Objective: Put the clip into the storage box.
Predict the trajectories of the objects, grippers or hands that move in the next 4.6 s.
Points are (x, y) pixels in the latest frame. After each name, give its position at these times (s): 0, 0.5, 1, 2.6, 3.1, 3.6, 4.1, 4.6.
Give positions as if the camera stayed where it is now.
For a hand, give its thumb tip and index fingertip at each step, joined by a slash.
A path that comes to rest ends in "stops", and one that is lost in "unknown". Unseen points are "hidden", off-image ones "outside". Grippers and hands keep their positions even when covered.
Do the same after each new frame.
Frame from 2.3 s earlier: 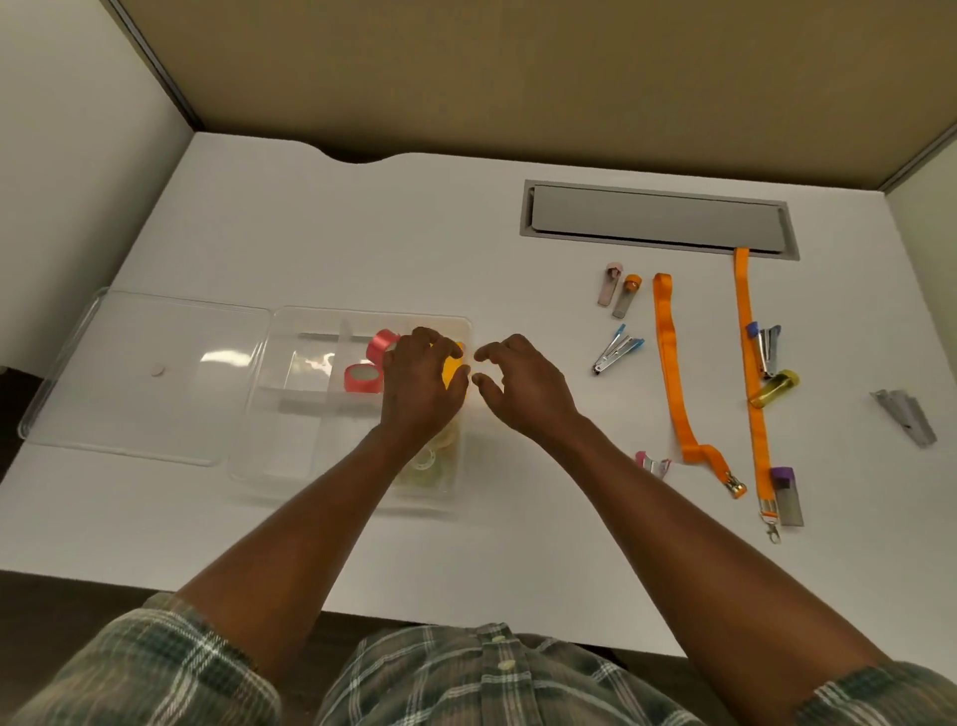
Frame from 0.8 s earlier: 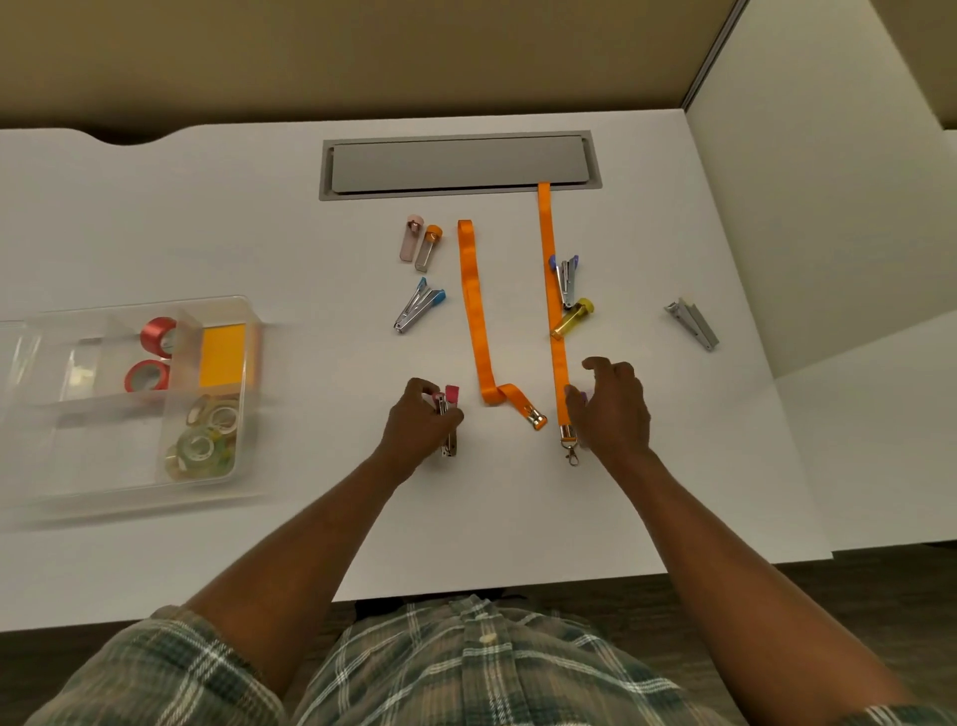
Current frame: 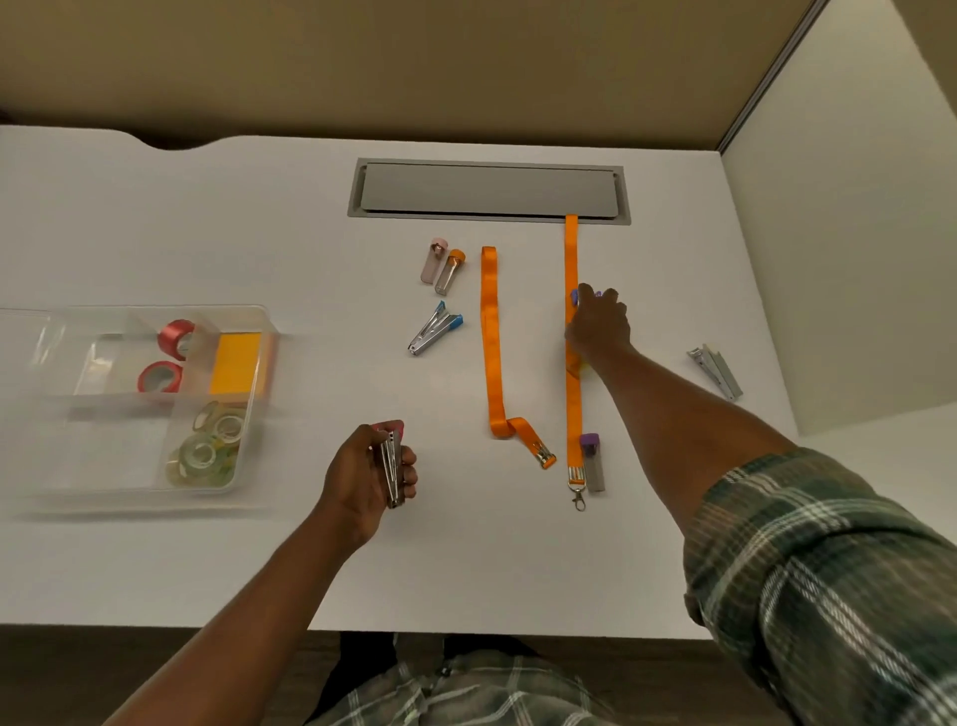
pink-tipped metal clipper: (392, 464) (338, 461) (162, 431) (131, 443) stops
indigo-tipped metal clipper: (585, 299) (546, 275) (292, 373) (153, 433) stops
light-blue-tipped metal clipper: (435, 329) (435, 329) (435, 329) (435, 329) (435, 329) (455, 334) (450, 384) (407, 435)
white-tipped metal clipper: (716, 371) (716, 371) (716, 371) (716, 371) (716, 371) (716, 371) (702, 355) (656, 371)
left hand: (389, 441)/(404, 433) (333, 428)/(349, 428) (151, 398)/(182, 401) (225, 324)/(251, 336) (441, 358)/(421, 330) (440, 355)/(444, 328) (445, 407)/(442, 355) (408, 435)/(411, 412)
right hand: (583, 320)/(582, 300) (527, 291)/(544, 258) (265, 347)/(259, 347) unknown

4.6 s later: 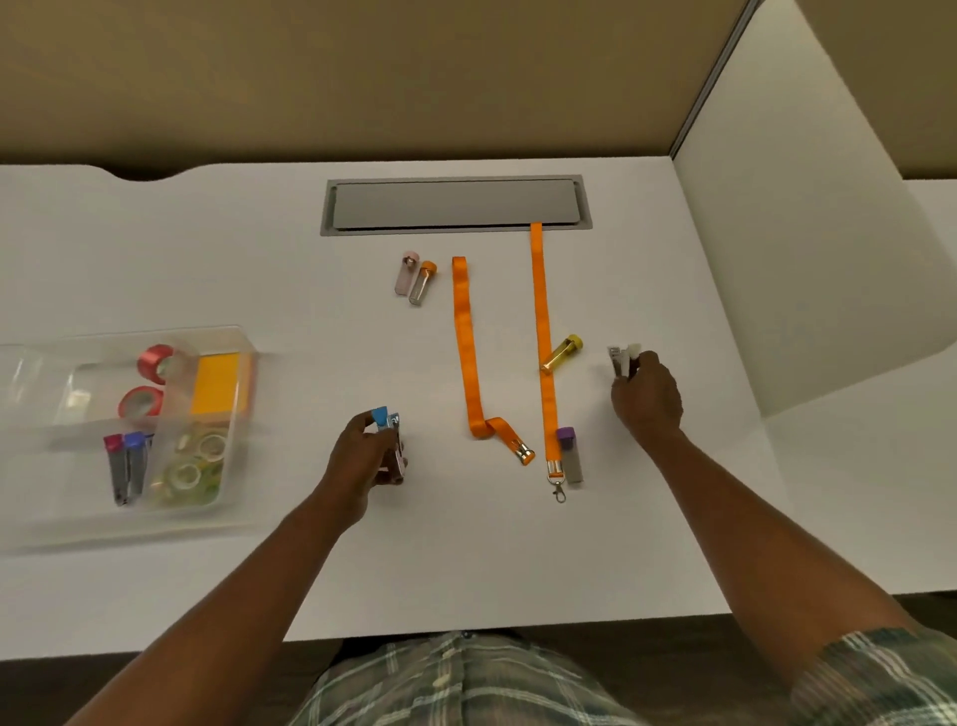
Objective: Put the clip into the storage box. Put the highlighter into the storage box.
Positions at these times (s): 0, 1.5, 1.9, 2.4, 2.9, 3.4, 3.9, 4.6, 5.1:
clear plastic storage box: (120, 430) (120, 430) (120, 430) (159, 431) (270, 423) (314, 421) stops
light-blue-tipped metal clipper: (389, 442) (117, 455) (140, 471) (208, 466) (272, 462) (341, 458) stops
white-tipped metal clipper: (624, 364) (114, 450) hidden hidden hidden (327, 458) stops
purple-capped tube: (570, 455) (570, 455) (570, 455) (570, 455) (570, 455) (570, 455) (564, 437) (424, 477) (380, 499)
left hand: (389, 441)/(391, 419) (95, 455)/(83, 435) (111, 445)/(96, 428) (196, 446)/(178, 429) (330, 449)/(315, 432) (414, 454)/(399, 431) (467, 453)/(454, 426) (432, 441)/(442, 451) (388, 460)/(400, 467)
right hand: (628, 376)/(635, 373) (99, 449)/(111, 438) (115, 440)/(140, 413) (242, 444)/(259, 417) (366, 435)/(378, 415) (477, 410)/(502, 389) (557, 439)/(564, 428) (508, 387)/(520, 366) (550, 373)/(561, 363)

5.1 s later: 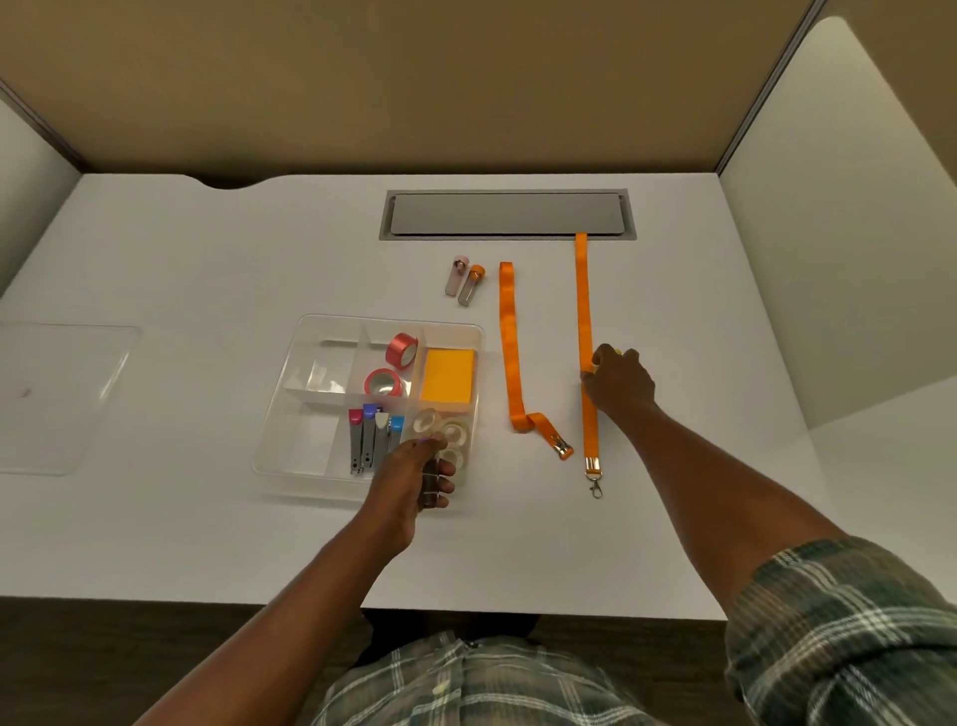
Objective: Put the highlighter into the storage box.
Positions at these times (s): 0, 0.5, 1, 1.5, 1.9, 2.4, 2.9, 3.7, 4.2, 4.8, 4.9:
purple-capped tube: (429, 476) (348, 447) (298, 422) (302, 429) stops
yellow tube: (610, 356) (491, 338) (302, 422) (324, 445) stops
pink-capped tube: (456, 275) (456, 275) (456, 275) (456, 275) (456, 275) (456, 275) (470, 262) (360, 314) (269, 409) (213, 442) (213, 442)
orange-capped tube: (471, 284) (471, 284) (471, 284) (471, 284) (471, 284) (471, 284) (489, 274) (413, 327) (298, 398) (219, 423) (219, 423)
left hand: (439, 440)/(448, 449) (340, 408)/(359, 420) (261, 369)/(295, 391) (283, 364)/(310, 386) (368, 334)/(362, 341) (474, 291)/(454, 274) (491, 283)/(476, 278) (378, 332)/(379, 330) (294, 442)/(293, 422) (271, 434)/(271, 417) (268, 435)/(274, 425)
right hand: (592, 374)/(603, 365) (473, 345)/(482, 325) (274, 396)/(283, 395) (301, 383)/(304, 392) (422, 377)/(447, 358) (494, 397)/(514, 392) (519, 350)/(528, 345) (430, 313)/(422, 308) (287, 406)/(307, 387) (410, 380)/(448, 363) (414, 386)/(450, 370)

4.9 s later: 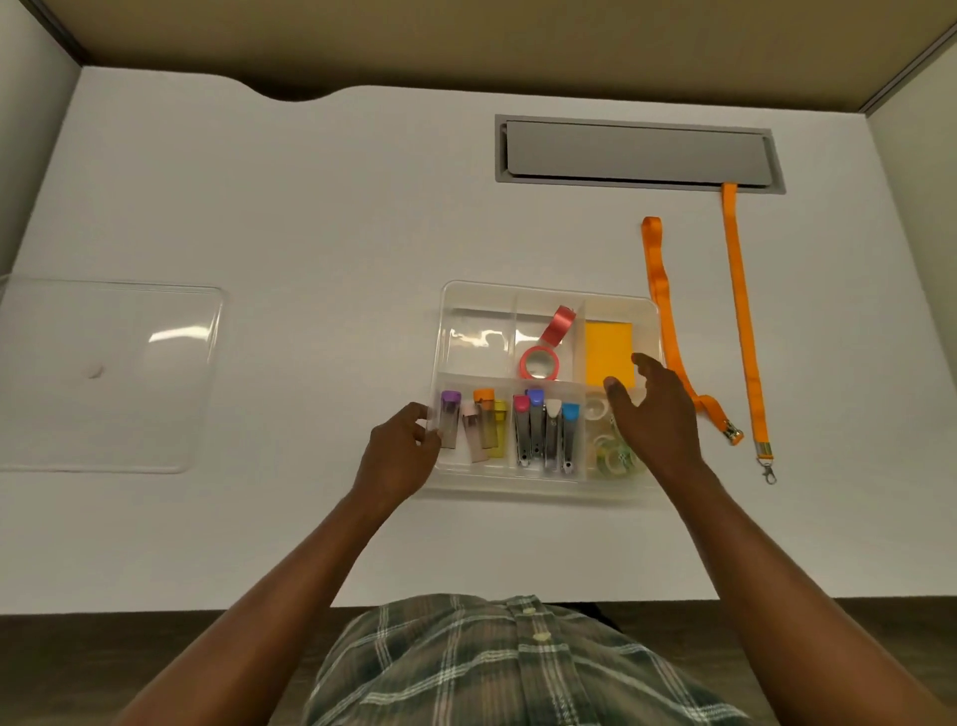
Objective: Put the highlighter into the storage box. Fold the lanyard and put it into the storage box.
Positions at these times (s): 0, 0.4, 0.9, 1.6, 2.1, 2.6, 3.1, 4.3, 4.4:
clear plastic storage box: (546, 386) (500, 390) (457, 402) stops
orange lanyard: (668, 332) (668, 332) (668, 332) (668, 332) (664, 331) (810, 289) (928, 236) outside outside
red tape roll: (558, 325) (558, 325) (558, 325) (469, 332) stops
left hand: (435, 429)/(431, 414) (382, 436)/(383, 423) (413, 368)/(391, 345) (457, 353)/(457, 331) (607, 389)/(595, 364) (871, 311)/(892, 257) outside outside outside
right hand: (610, 376)/(638, 355) (552, 384)/(573, 358) (532, 387)/(556, 352) (573, 419)/(593, 391) (719, 432)/(720, 419) (895, 298)/(877, 298) outside outside outside

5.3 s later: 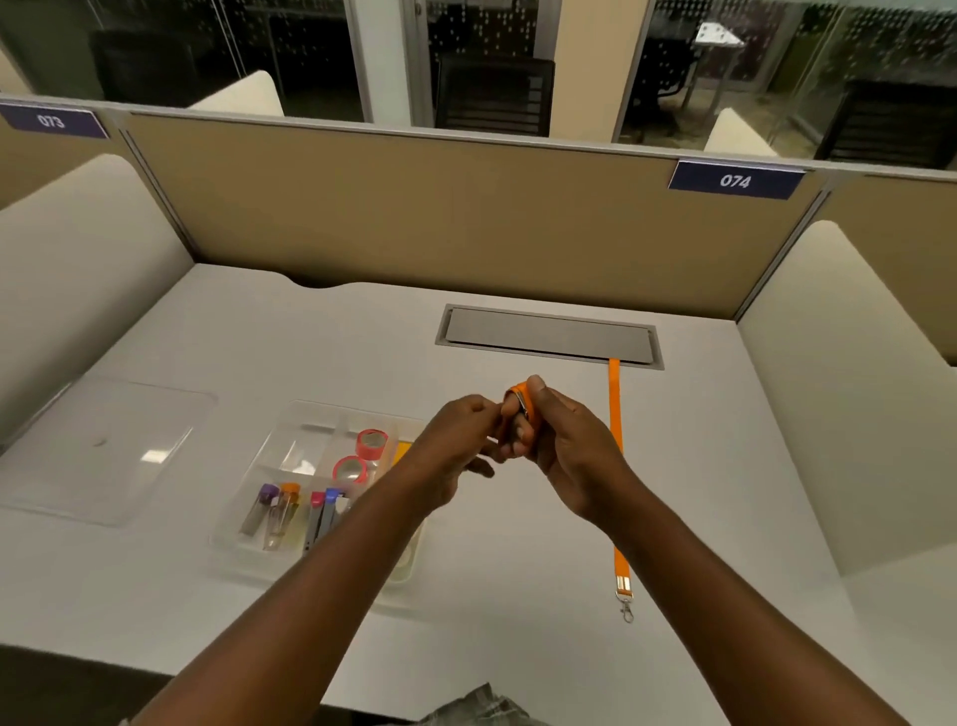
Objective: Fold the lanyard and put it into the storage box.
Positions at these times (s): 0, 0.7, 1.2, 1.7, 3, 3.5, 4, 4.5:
orange lanyard: (520, 401) (375, 422) (303, 429) (313, 444) (311, 453) stops
orange lanyard: (616, 434) (616, 434) (616, 434) (616, 434) (616, 471) (614, 446) (603, 381) (594, 370)
left hand: (504, 403)/(509, 420) (379, 422)/(380, 408) (300, 440)/(301, 434) (323, 443)/(310, 438) (557, 523)/(546, 506) (580, 471)/(593, 436) (621, 340)/(645, 348) (613, 332)/(643, 366)
right hand: (530, 383)/(497, 413) (383, 423)/(376, 418) (379, 446)/(371, 448) (437, 483)/(433, 487) (624, 574)/(633, 563) (612, 483)/(601, 481) (652, 323)/(642, 299) (631, 320)/(613, 308)

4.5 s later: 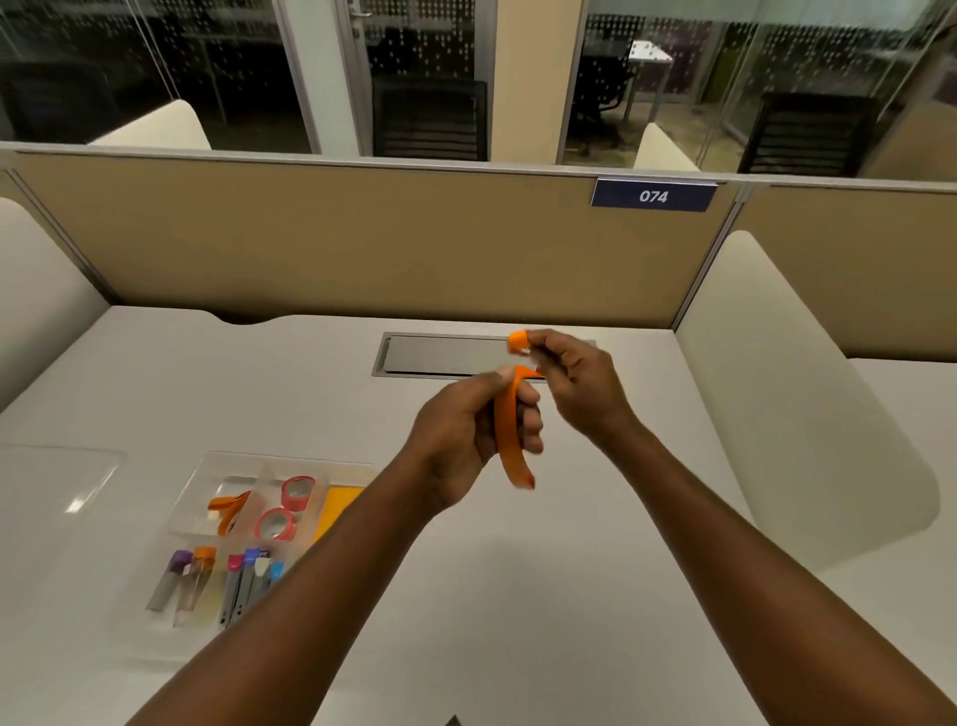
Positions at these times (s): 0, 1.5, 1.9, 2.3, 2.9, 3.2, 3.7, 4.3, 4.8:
orange lanyard: (510, 404) (461, 436) (459, 445) (393, 465) (204, 483) (224, 495) (211, 512) stops
left hand: (508, 372)/(539, 406) (430, 389)/(461, 415) (441, 448)/(460, 447) (375, 483)/(380, 478) (192, 494)/(183, 505) (208, 498)/(206, 500) (188, 542)/(168, 500) (186, 554)/(171, 505) (28, 574)/(31, 562)
right hand: (539, 351)/(522, 339) (472, 454)/(453, 461) (462, 447)/(440, 431) (387, 475)/(392, 468) (299, 524)/(307, 519) (323, 552)/(359, 525) (339, 555)/(374, 514) (228, 594)/(278, 533) (209, 604)/(253, 541)

